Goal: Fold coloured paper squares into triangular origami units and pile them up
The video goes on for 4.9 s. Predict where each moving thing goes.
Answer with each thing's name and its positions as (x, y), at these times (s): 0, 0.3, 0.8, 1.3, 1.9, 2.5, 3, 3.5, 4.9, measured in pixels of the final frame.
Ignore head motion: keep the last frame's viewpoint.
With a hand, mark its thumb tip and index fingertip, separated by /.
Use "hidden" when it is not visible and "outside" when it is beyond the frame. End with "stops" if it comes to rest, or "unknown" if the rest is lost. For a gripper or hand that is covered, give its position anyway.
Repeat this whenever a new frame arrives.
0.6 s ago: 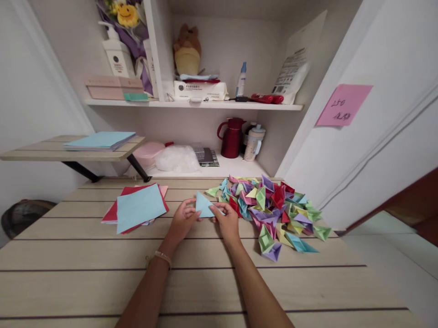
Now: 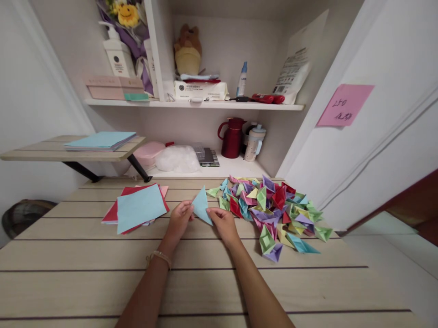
light blue folded origami paper: (201, 206) (202, 209) (204, 215) (207, 214) (206, 217) (205, 220) (213, 217) (210, 218) (204, 205)
left hand: (196, 207)/(195, 205) (197, 208)/(197, 205) (198, 208)/(198, 203) (202, 211)/(207, 205) (204, 214)/(208, 206) (202, 220)/(209, 211) (207, 222)/(210, 205) (205, 218)/(203, 211) (205, 212)/(205, 201)
right hand: (208, 211)/(205, 212) (205, 215)/(207, 218) (204, 215)/(206, 205) (212, 212)/(211, 219) (213, 216)/(208, 204) (209, 220)/(204, 207) (217, 218)/(213, 204) (212, 215)/(208, 207) (209, 210)/(217, 197)

